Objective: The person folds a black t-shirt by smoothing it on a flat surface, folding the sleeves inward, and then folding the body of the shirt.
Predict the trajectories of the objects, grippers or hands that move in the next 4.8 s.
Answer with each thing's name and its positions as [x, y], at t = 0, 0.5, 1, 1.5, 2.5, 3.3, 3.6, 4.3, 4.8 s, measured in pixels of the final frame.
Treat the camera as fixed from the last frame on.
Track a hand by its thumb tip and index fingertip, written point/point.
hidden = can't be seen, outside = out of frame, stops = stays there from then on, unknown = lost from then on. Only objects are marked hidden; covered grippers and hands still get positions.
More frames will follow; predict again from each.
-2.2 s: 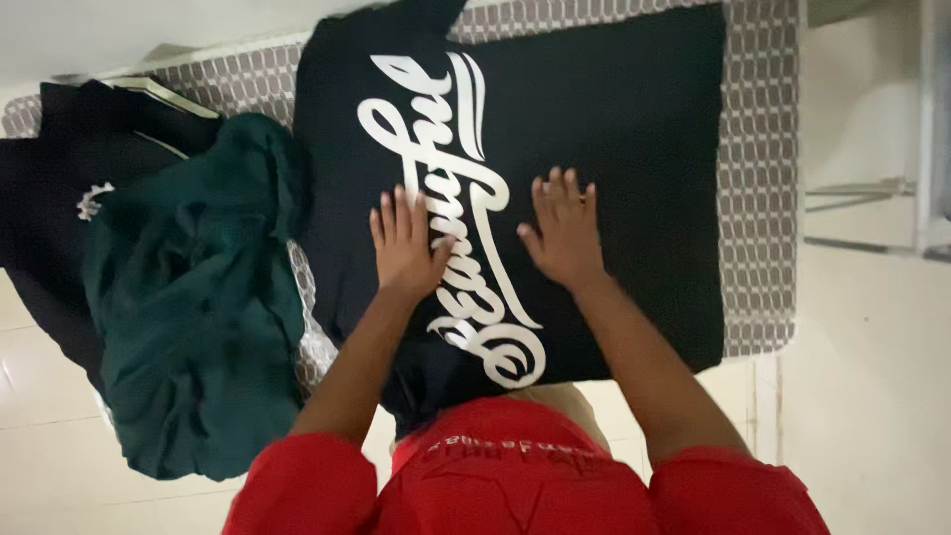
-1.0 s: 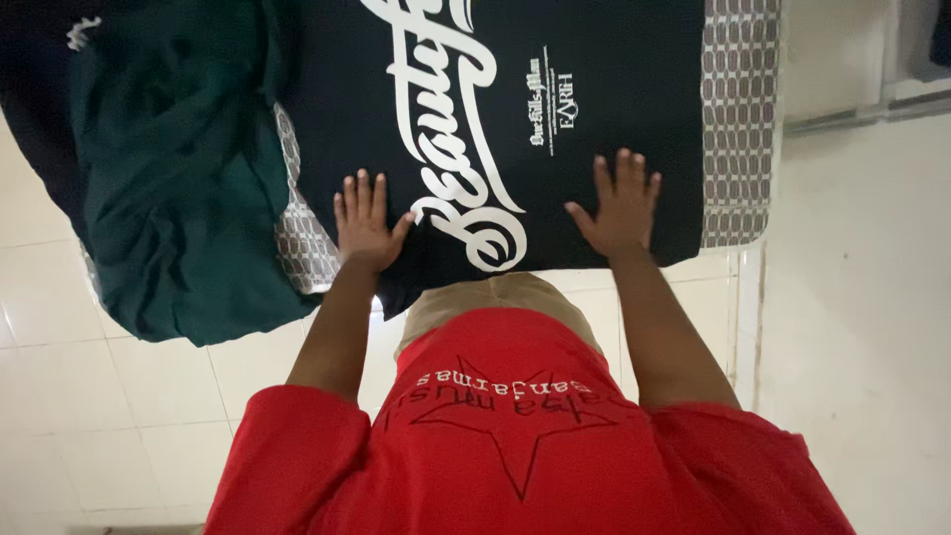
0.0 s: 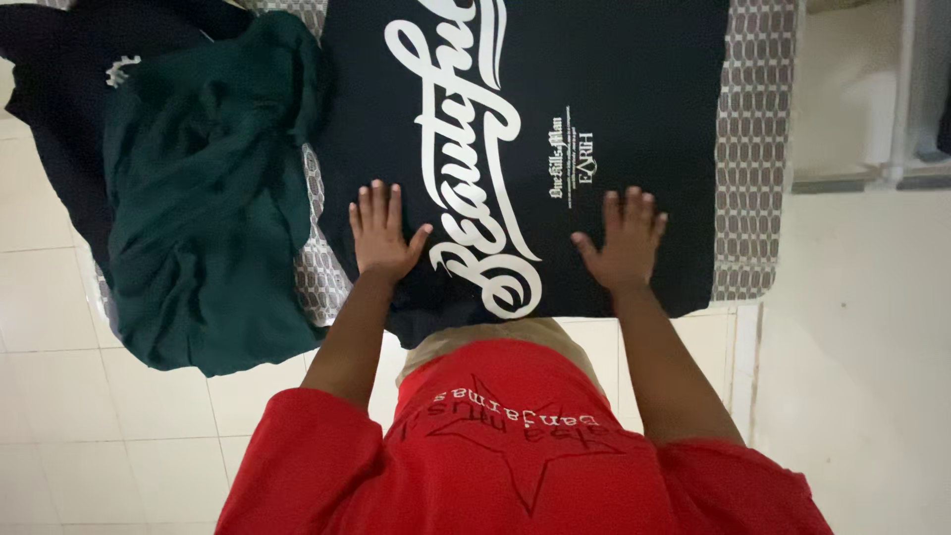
black t-shirt with white "Beautiful" lettering: [516, 146] [516, 146] [516, 146] [516, 146] [516, 146] [506, 132] [507, 125] [483, 97] [543, 49]
left hand: [430, 225]/[392, 186] [474, 132]/[449, 93] [463, 55]/[438, 16] [469, 47]/[440, 6] [435, 247]/[403, 205] [420, 282]/[418, 263] [423, 281]/[408, 247] [386, 231]/[364, 188] [371, 115]/[349, 79]
right hand: [571, 236]/[611, 192] [499, 156]/[510, 111] [510, 73]/[534, 28] [610, 25]/outside [610, 222]/[647, 188] [591, 241]/[588, 220] [606, 226]/[608, 213] [644, 192]/[650, 176] [784, 95]/[761, 72]

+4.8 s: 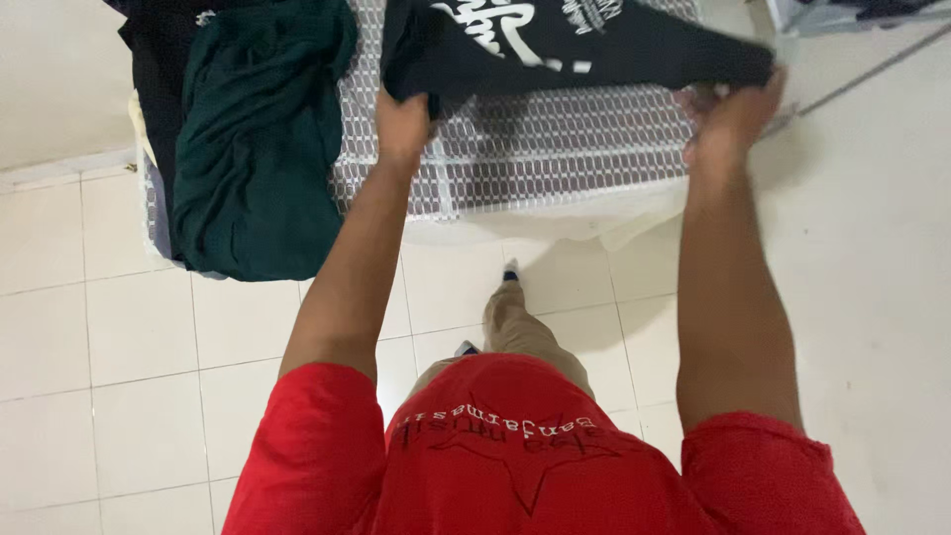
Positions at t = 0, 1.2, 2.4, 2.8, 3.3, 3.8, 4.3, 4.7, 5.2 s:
black t-shirt with white "Beautiful" lettering: [565, 45] [586, 75] [558, 92] [527, 85] [518, 118] stops
left hand: [420, 91]/[401, 63] [427, 31]/outside [376, 43]/outside outside outside [458, 40]/[421, 9] [415, 44]/[381, 5] [388, 67]/[349, 39] [373, 133]/[345, 125]
right hand: [771, 67]/[749, 53] [876, 16]/outside outside outside outside [522, 52]/[538, 13] [592, 38]/[626, 8] [538, 117]/[556, 81] [541, 157]/[561, 120]

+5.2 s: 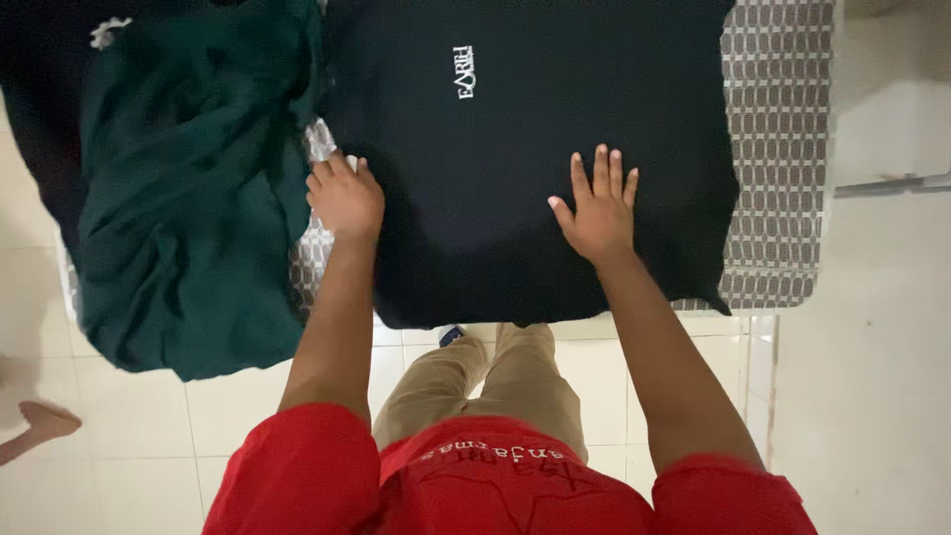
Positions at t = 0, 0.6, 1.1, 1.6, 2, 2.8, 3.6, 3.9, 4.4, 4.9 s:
black t-shirt with white "Beautiful" lettering: [528, 149] [519, 152] [510, 156] [496, 145] [473, 145] [482, 167] stops
left hand: [364, 160]/[332, 150] [319, 142]/[307, 142] [481, 169]/[451, 132] [536, 203]/[511, 160] [511, 211]/[483, 170] [609, 251]/[594, 206] [410, 135]/[361, 110] [417, 155]/[370, 126] [424, 195]/[377, 162] [531, 281]/[506, 233]
right hand: [556, 197]/[582, 153] [609, 194]/[643, 158] [703, 167]/[732, 162] [684, 163]/[702, 173] [679, 180]/[691, 174] [540, 148]/[542, 106] [572, 99]/[611, 55] [550, 109]/[590, 69] [540, 175]/[564, 129] [590, 259]/[613, 219]

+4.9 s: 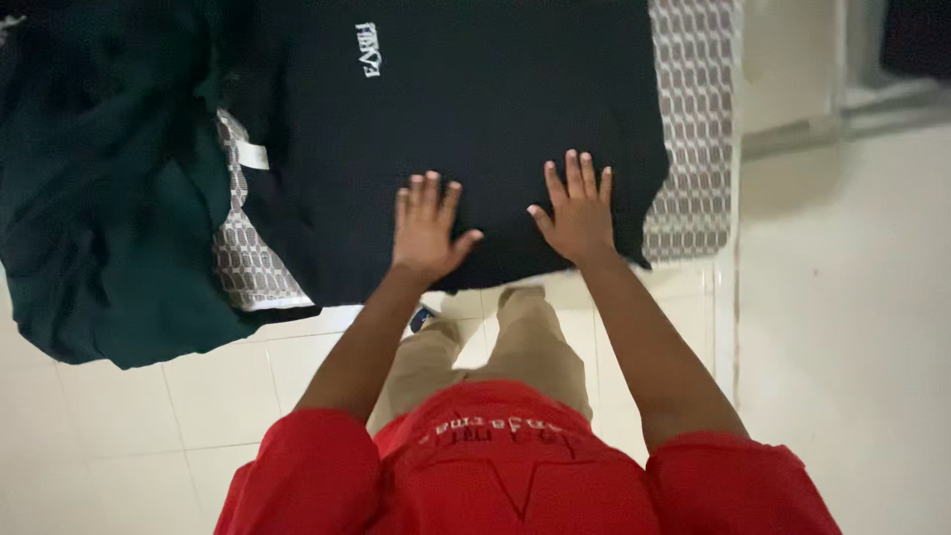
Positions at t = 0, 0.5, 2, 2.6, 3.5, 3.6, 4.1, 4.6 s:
black t-shirt with white "Beautiful" lettering: [449, 131] [467, 126] [440, 127] [430, 136] [427, 141] [426, 145] [415, 144] [414, 143]
left hand: [475, 230]/[446, 181] [540, 261]/[541, 245] [568, 251]/[563, 232] [612, 237]/[596, 233] [640, 276]/[627, 262] [642, 280]/[631, 264] [635, 301]/[626, 286] [577, 231]/[573, 190]
right hand: [535, 203]/[557, 160] [676, 201]/[683, 198] [633, 215]/[637, 201] [619, 193]/[622, 199] [645, 223]/[647, 219] [646, 225]/[649, 220] [617, 189]/[633, 189] [621, 172]/[634, 175]

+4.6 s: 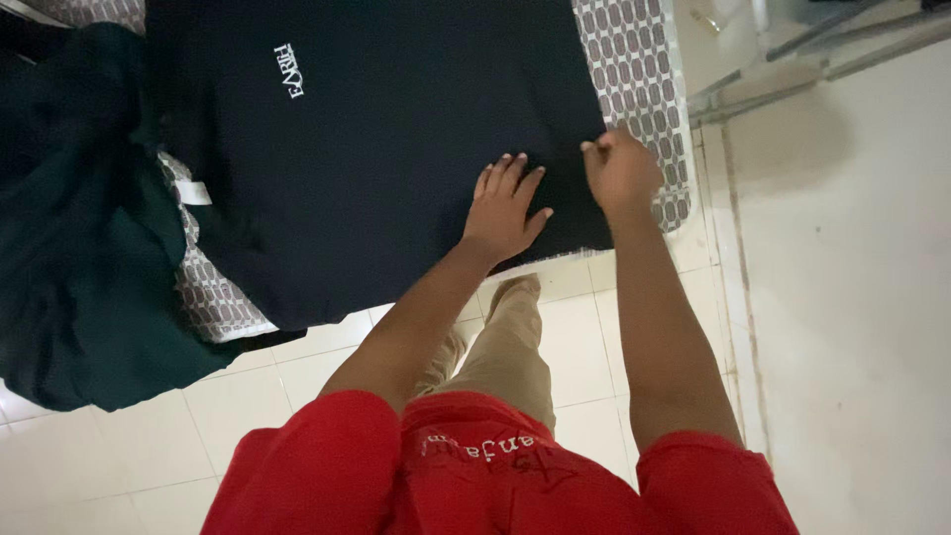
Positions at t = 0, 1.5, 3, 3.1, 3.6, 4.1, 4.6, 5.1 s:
black t-shirt with white "Beautiful" lettering: [380, 141] [363, 141] [424, 135] [426, 138] [438, 133] [438, 153] [395, 140] [379, 134]
left hand: [550, 212]/[542, 171] [554, 240]/[552, 194] outside outside outside [187, 18]/[178, 23] [206, 122]/[188, 116] [174, 115]/[122, 60]
right hand: [589, 147]/[604, 149] [558, 72]/[569, 68] outside outside outside outside outside outside

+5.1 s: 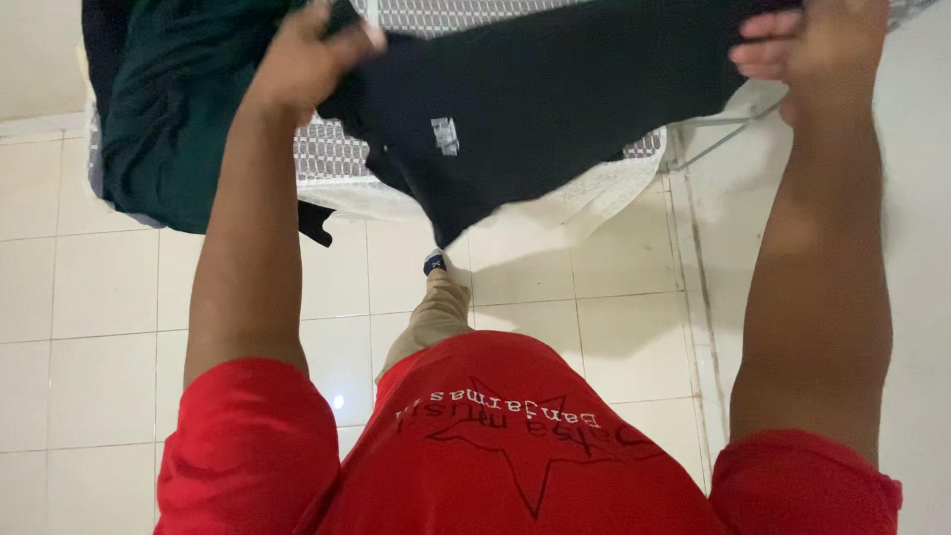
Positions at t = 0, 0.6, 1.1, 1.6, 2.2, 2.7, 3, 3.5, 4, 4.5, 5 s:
black t-shirt with white "Beautiful" lettering: [535, 104] [531, 117] [488, 117] [485, 173] [488, 205] [480, 209] [477, 190] [478, 86] outside [516, 98] [515, 136]
left hand: [372, 57]/[337, 11] [376, 96]/[382, 109] [355, 81]/[356, 73] [394, 137]/[386, 119] [426, 232]/[412, 217] [418, 207]/[394, 205] [437, 175]/[436, 160] [397, 47]/[381, 23] [366, 27]/outside [392, 204]/[392, 174] [405, 291]/[408, 257]
right hand: outside/[784, 6] outside [695, 31]/[706, 23] [596, 174]/[605, 124] [573, 180]/[552, 147] [581, 182]/[586, 161] [536, 204]/[523, 154] [596, 71]/[608, 57] outside [650, 162]/[666, 166] [626, 259]/[641, 241]

